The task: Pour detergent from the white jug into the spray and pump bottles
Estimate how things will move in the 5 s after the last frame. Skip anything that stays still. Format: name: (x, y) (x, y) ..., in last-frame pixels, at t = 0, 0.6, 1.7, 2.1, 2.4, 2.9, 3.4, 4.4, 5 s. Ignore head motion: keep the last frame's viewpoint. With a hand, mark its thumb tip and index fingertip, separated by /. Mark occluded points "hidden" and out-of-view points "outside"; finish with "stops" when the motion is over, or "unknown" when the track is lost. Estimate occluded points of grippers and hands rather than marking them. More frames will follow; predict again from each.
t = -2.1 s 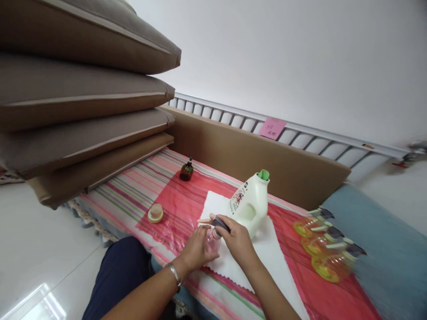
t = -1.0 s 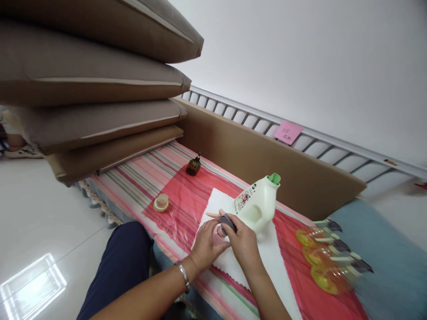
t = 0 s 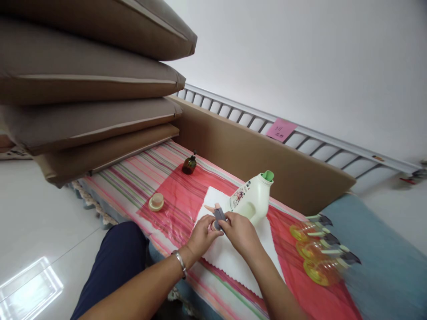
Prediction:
pink spray bottle with grey trigger head: (215, 228) (214, 229) (209, 234) (207, 236) stops
left hand: (223, 228)/(221, 225) (225, 238)/(220, 219) (223, 236)/(223, 225) (220, 238)/(221, 225) (220, 238)/(220, 228) (221, 238)/(222, 227) (221, 239)/(222, 224) (225, 239)/(223, 233) (217, 240)/(218, 235)

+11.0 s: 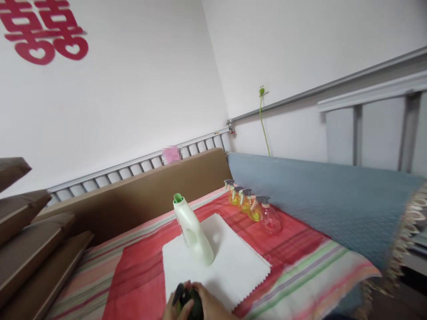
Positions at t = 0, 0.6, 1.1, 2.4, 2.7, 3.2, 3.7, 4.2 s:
dark green pump bottle: (191, 305) (195, 312) (197, 312) (195, 313) (191, 313) (196, 313) (196, 318) (195, 318)
black pump head: (180, 293) (184, 293) (188, 286) (181, 293) (162, 278) (181, 304) (186, 310) (186, 315)
white detergent jug with green spout: (192, 230) (192, 230) (192, 230) (192, 230) (192, 230) (192, 230) (192, 230) (196, 240)
left hand: (194, 295)/(191, 283) (191, 297)/(185, 277) (193, 299)/(191, 283) (194, 298)/(189, 279) (177, 276)/(175, 270) (191, 303)/(185, 284) outside/(190, 294) outside/(191, 294)
right hand: outside/(190, 287) outside/(192, 287) outside/(192, 287) outside/(192, 288) outside/(192, 288) outside/(193, 288) (205, 239)/(205, 228) (195, 230)/(199, 235)

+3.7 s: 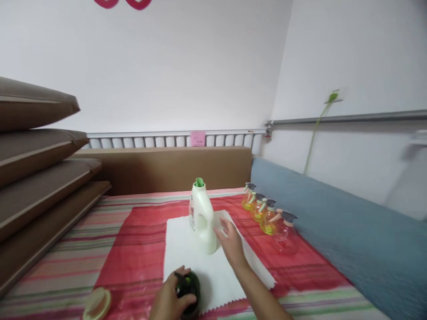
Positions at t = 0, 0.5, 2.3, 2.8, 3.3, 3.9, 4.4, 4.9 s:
black pump head: (181, 282) (181, 286) (189, 279) stops
white detergent jug with green spout: (203, 218) (206, 226) hidden hidden (253, 268) stops
left hand: (187, 298)/(188, 270) (192, 307)/(189, 271) (201, 302)/(192, 270) stops
right hand: (215, 229)/(217, 219) (207, 217)/(209, 223) unknown

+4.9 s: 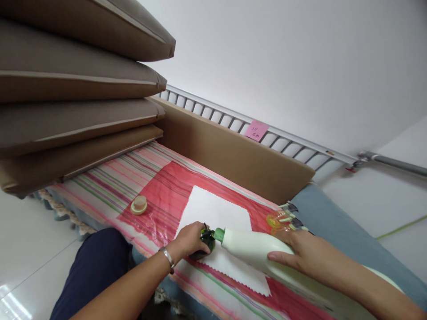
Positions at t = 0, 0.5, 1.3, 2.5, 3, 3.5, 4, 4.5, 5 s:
black pump head: (205, 232) (205, 232) (205, 232) (205, 232) (205, 232) (202, 231) (196, 233) stops
white detergent jug with green spout: (284, 266) (284, 265) (285, 264) (285, 264) (285, 263) (262, 230) (248, 210) (239, 197) (236, 194)

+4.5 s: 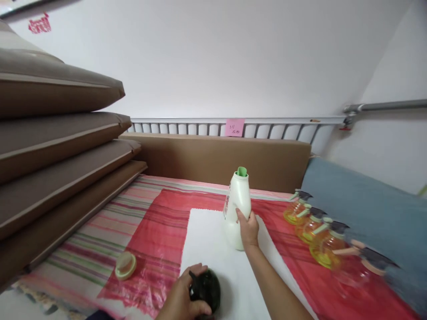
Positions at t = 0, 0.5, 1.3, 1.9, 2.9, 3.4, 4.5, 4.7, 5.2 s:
dark green pump bottle: (206, 292) (208, 291) (201, 286) (206, 291) (203, 288) stops
black pump head: (194, 284) (194, 283) (172, 234) (208, 262) (206, 260) (206, 262) (203, 263) (199, 259) (202, 262)
left hand: (210, 314)/(205, 269) (210, 306)/(204, 266) (195, 237)/(192, 233) (220, 268)/(218, 259) (206, 281)/(204, 258) (208, 279)/(208, 264) (207, 282)/(201, 249) (200, 274)/(192, 242) (209, 285)/(204, 245)
right hand: (238, 209)/(241, 217) (236, 234)/(239, 224) (194, 309)/(207, 264) (196, 302)/(206, 265) stops

